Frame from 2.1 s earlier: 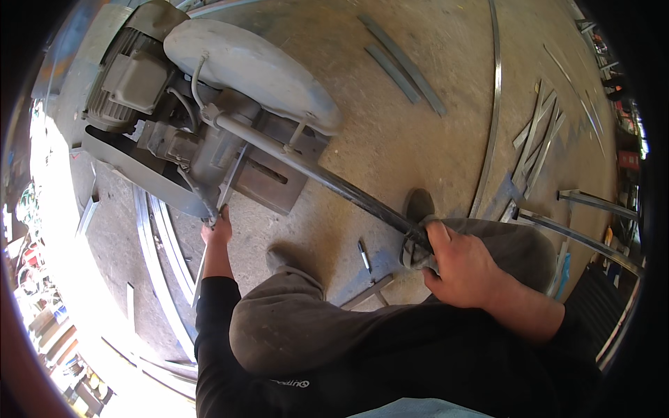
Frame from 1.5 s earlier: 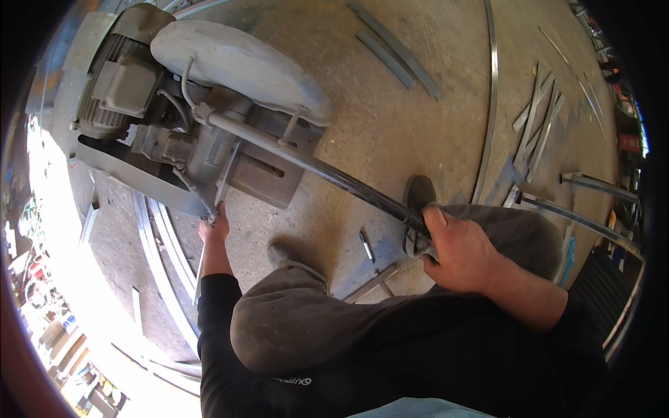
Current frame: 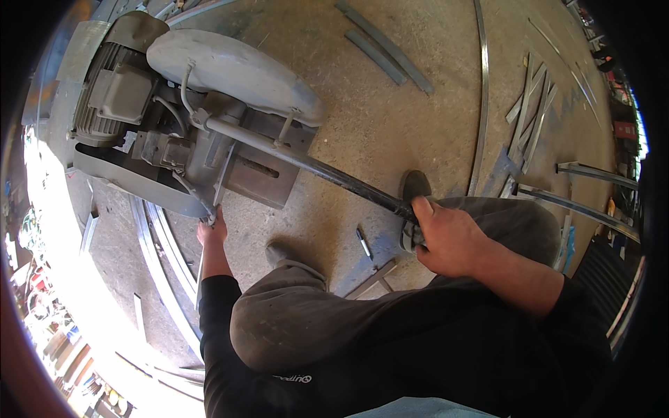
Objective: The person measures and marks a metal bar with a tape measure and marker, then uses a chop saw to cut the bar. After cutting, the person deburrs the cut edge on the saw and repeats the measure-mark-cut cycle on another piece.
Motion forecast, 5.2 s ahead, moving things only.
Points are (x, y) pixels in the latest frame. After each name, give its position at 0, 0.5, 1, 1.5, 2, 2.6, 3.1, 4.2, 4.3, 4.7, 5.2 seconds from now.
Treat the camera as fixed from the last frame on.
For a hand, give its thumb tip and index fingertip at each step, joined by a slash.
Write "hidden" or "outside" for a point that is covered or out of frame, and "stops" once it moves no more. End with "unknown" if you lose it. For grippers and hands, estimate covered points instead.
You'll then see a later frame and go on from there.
chop saw pivoting head with handle: (209, 109) (207, 107) (210, 107) (207, 107) (208, 108) (211, 107) (211, 103) (225, 100) (227, 99) (233, 93) (241, 88)
left hand: (220, 206)/(208, 210) (221, 205)/(211, 212) (221, 205)/(212, 215) (223, 207)/(212, 214) (222, 207)/(214, 211) (223, 208)/(213, 211) (221, 214)/(214, 206) (224, 206)/(219, 206) stops
right hand: (425, 245)/(424, 215) (424, 243)/(421, 213) (421, 242)/(423, 206) (420, 241)/(421, 200) (421, 241)/(420, 199) (420, 238)/(419, 197) (419, 238)/(419, 198) (422, 234)/(421, 184) (423, 234)/(423, 185) (425, 229)/(427, 184) (430, 223)/(429, 180)

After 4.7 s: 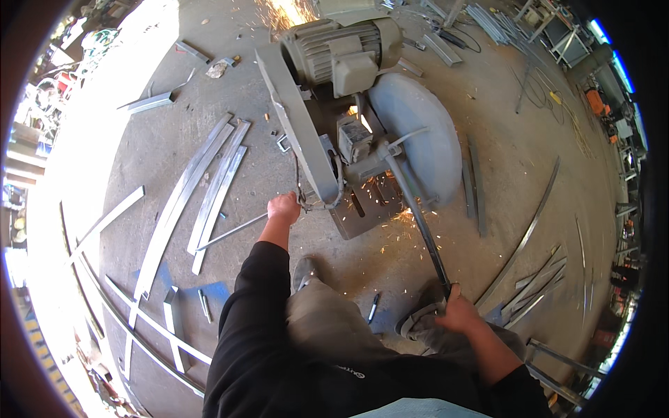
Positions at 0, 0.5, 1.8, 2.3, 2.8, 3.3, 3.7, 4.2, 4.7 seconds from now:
chop saw pivoting head with handle: (385, 141) (392, 142) (397, 140) (400, 139) (400, 141) (400, 142) (400, 142) (396, 147) (383, 121)
long flat metal bar: (282, 209) (286, 208) (287, 206) (288, 204) (288, 204) (287, 204) (287, 205) (286, 206) (289, 235)
left hand: (297, 205)/(291, 201) (300, 205)/(294, 202) (302, 203)/(297, 200) (302, 202)/(298, 201) (301, 202)/(297, 200) (300, 202)/(297, 200) (299, 201)/(297, 200) (298, 203)/(296, 203) (299, 240)/(286, 239)
right hand: (435, 320)/(454, 292) (440, 318)/(456, 290) (441, 317)/(456, 288) (444, 317)/(458, 291) (442, 316)/(457, 287) (441, 317)/(456, 288) (439, 316)/(455, 284) (429, 313)/(448, 289) (465, 303)/(487, 278)

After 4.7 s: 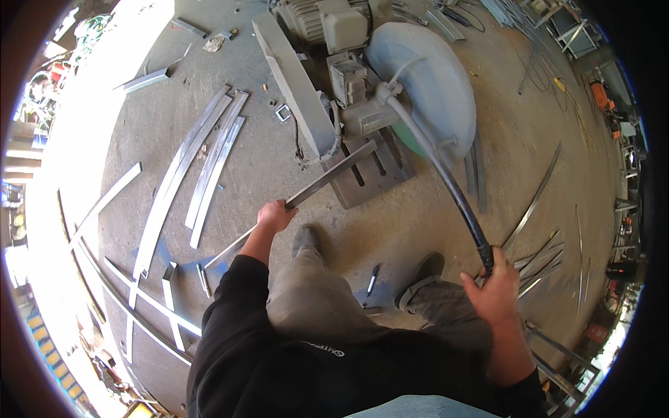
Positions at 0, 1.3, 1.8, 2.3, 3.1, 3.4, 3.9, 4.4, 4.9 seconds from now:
chop saw pivoting head with handle: (385, 92) (374, 45) stops
long flat metal bar: (287, 205) (143, 234) (258, 118) (507, 257) (529, 271) (536, 262) stops
left hand: (297, 211)/(285, 209) (182, 266)/(179, 274) unknown
right hand: (465, 276)/(487, 252) (559, 206)/(600, 176) (453, 339)/(502, 297) (485, 335)/(469, 338) (531, 291)/(521, 298) (428, 297)/(421, 303) (458, 297)/(449, 302) (520, 307)/(515, 298) (486, 314)/(498, 297)

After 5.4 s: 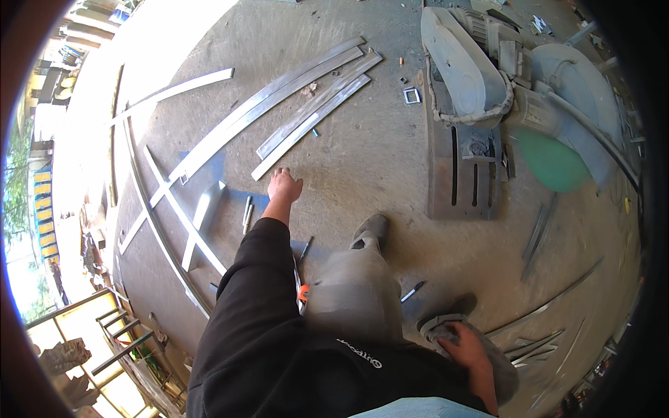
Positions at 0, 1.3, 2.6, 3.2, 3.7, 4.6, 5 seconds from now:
shorter flat metal bar: (310, 123) (317, 125) (375, 207) (419, 184) stops
black marker: (306, 248) (306, 248) (306, 248) (306, 248) (306, 248) (312, 231) (336, 293)
left hand: (301, 182)/(287, 171) (296, 158)/(281, 149) (335, 214)/(335, 201) (370, 186)/(372, 169) (275, 284)/(269, 277) (314, 240)/(309, 238) (340, 290)/(336, 276)
right hand: (440, 341)/(449, 325) (437, 325)/(443, 317) (427, 326)/(433, 322) (408, 321)/(416, 314) (405, 309)/(410, 292) (428, 303)/(430, 293) (433, 302)/(430, 274)

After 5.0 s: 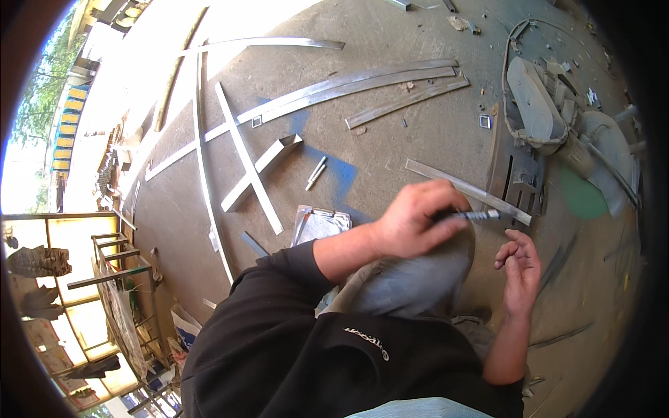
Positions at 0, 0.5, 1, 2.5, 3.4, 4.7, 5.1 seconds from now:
black marker: (465, 216) (514, 321) (513, 356) (489, 324) (484, 306) (483, 221) (528, 242)
orange tape measure: hidden hidden hidden hidden (344, 260) (470, 217) (431, 174)
left hand: (455, 224)/(456, 210) (482, 316)/(483, 304) (483, 348)/(476, 336) (476, 325)/(490, 304) (346, 260)/(345, 256) (462, 229)/(462, 218) (425, 181)/(422, 178)
right hand: (507, 258)/(504, 239) (530, 302)/(521, 302) (520, 333)/(511, 336) (483, 314)/(487, 308) (476, 308)/(479, 310) (468, 226)/(470, 231) (515, 235)/(516, 238)

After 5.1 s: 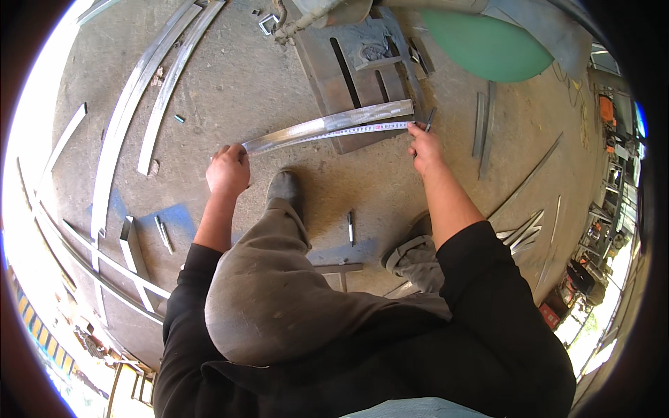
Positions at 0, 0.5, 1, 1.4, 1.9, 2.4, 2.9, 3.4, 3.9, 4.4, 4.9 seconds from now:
black marker: (429, 123) (418, 138) (390, 115) (360, 109) (354, 108) (353, 108) (351, 108) (351, 108) (387, 137) (384, 171) (377, 167)
orange tape measure: (236, 159) (241, 154) (241, 152) (244, 151) (245, 151) (245, 151) (245, 151) (245, 151) (246, 151) (207, 175) (206, 196)
left hand: (247, 155)/(244, 154) (250, 152)/(247, 150) (251, 150)/(247, 148) (251, 149)/(247, 147) (252, 150)/(248, 147) (252, 150)/(249, 149) (252, 150)/(249, 148) (252, 150)/(248, 148) (252, 150)/(249, 148) (218, 171)/(214, 171) (213, 192)/(211, 190)
right hand: (406, 123)/(411, 125) (401, 137)/(398, 145) (375, 109)/(366, 120) (338, 113)/(336, 114) (334, 119)/(334, 118) (334, 119)/(334, 117) (333, 119)/(334, 116) (333, 119)/(333, 115) (366, 139)/(364, 137) (364, 177)/(362, 175) (359, 175)/(357, 173)

